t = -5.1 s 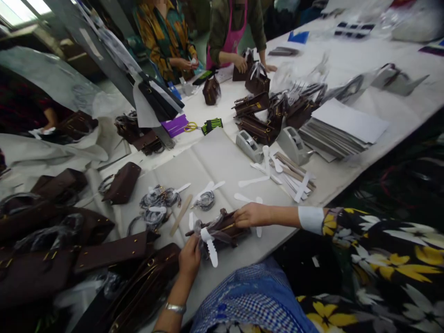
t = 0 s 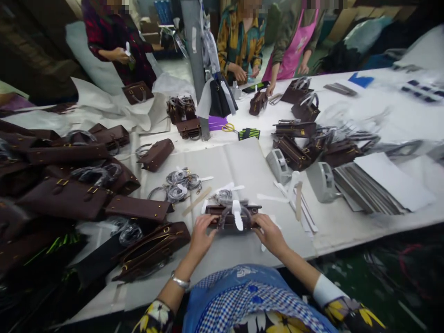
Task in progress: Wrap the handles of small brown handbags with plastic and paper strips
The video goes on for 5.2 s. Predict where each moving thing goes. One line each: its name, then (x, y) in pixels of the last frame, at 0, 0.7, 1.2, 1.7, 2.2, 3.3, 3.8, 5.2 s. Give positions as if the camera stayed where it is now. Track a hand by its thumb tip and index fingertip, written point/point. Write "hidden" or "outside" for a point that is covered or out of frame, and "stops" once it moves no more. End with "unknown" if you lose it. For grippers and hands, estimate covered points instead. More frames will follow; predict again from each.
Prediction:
white and tan paper strip: (299, 199) (301, 195) (315, 187) (267, 228) (236, 258) (228, 259) (225, 258) (260, 219)
right hand: (253, 227)/(249, 223) (301, 202)/(304, 201) (310, 194)/(307, 196) (265, 221)/(260, 218) (238, 253)/(236, 249) (240, 261)/(233, 260) (235, 264)/(227, 252) (270, 227)/(267, 217)

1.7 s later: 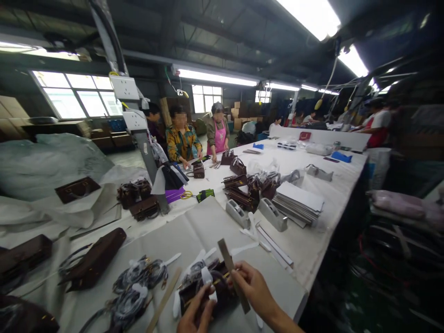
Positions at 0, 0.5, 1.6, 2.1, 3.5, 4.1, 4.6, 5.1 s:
white and tan paper strip: (233, 275) outside outside outside (234, 275) (228, 280) (217, 280) (209, 287)
left hand: (212, 300)/(208, 283) (213, 321)/(213, 313) (199, 324)/(198, 305) (199, 322)/(201, 316) (192, 298)/(197, 292) (198, 298)/(203, 284) (203, 294)/(212, 286) (196, 306)/(200, 299)
right hand: (234, 271)/(232, 273) outside outside outside (249, 280)/(243, 271) (242, 282)/(238, 281) (232, 284)/(222, 284) (233, 285)/(224, 285)

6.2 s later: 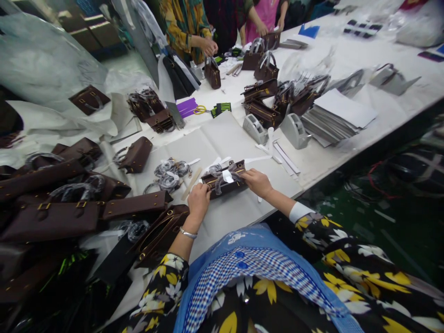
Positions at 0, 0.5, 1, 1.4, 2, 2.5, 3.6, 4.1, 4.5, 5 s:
white and tan paper strip: hidden hidden hidden hidden hidden (282, 152) (289, 146) (257, 142) (262, 140) (274, 153)
left hand: (210, 192)/(209, 190) (213, 189)/(213, 188) (209, 192)/(208, 188) (208, 192)/(207, 189) (207, 193)/(207, 190) (202, 202)/(200, 198) (220, 166)/(217, 162) (272, 144)/(268, 149) (273, 144)/(271, 142) (272, 143)/(271, 151)
right hand: (245, 179)/(239, 178) (245, 178)/(243, 177) (252, 179)/(252, 174) (251, 177)/(248, 168) (276, 162)/(274, 159) (292, 159)/(291, 162) (294, 150)/(294, 151) (277, 155)/(279, 157) (280, 152)/(278, 142) (280, 139)/(270, 140)

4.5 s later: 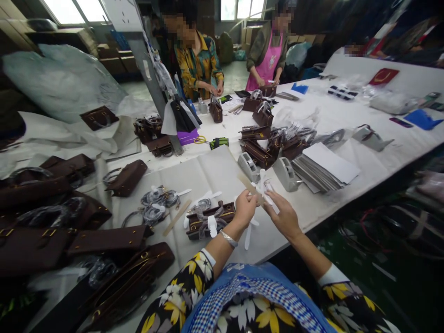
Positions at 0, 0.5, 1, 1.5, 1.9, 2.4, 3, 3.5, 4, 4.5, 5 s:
small brown handbag: (210, 220) (210, 220) (210, 220) (210, 220) (213, 223) (214, 222) (217, 222) (219, 224) (217, 224) stops
white and tan paper strip: (251, 188) (262, 203) (257, 184) (187, 204) (196, 222) (203, 214) (208, 209) (213, 210) (210, 205) stops
left hand: (261, 195)/(260, 191) (260, 193)/(259, 200) (254, 181)/(253, 180) (185, 206)/(184, 213) (199, 218)/(195, 229) (201, 218)/(203, 216) (195, 210)/(200, 210) (194, 216)/(199, 214) (195, 216)/(199, 212) (192, 216)/(196, 215) (187, 217)/(195, 214)
right hand: (267, 204)/(266, 193) (268, 190)/(259, 189) (255, 184)/(252, 194) (234, 204)/(230, 206) (226, 216)/(216, 213) (224, 208)/(219, 208) (228, 201)/(225, 204) (237, 204)/(229, 207) (227, 204)/(221, 197) (229, 203)/(224, 204) (229, 206)/(225, 207)

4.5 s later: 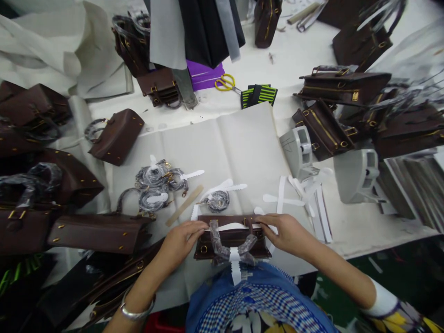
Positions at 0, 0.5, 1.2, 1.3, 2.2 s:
left hand: (202, 231)/(208, 228) (195, 233)/(206, 228) (208, 227)/(220, 218) (207, 224)/(219, 215) (204, 230)/(208, 221)
right hand: (262, 226)/(252, 221) (261, 231)/(253, 226) (255, 225)/(242, 218) (255, 224)/(242, 220) (261, 229)/(253, 223)

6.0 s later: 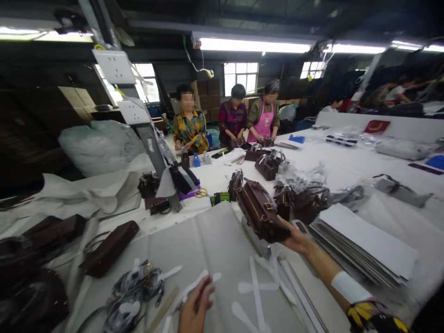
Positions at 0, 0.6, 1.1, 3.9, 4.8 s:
small brown handbag: (262, 211) outside outside hidden outside
white and tan paper strip: hidden hidden hidden (303, 295) (314, 298)
left hand: (207, 284)/(206, 273) outside outside unknown
right hand: (277, 217)/(268, 218) outside outside (308, 296)/(313, 301) (319, 300)/(317, 302)

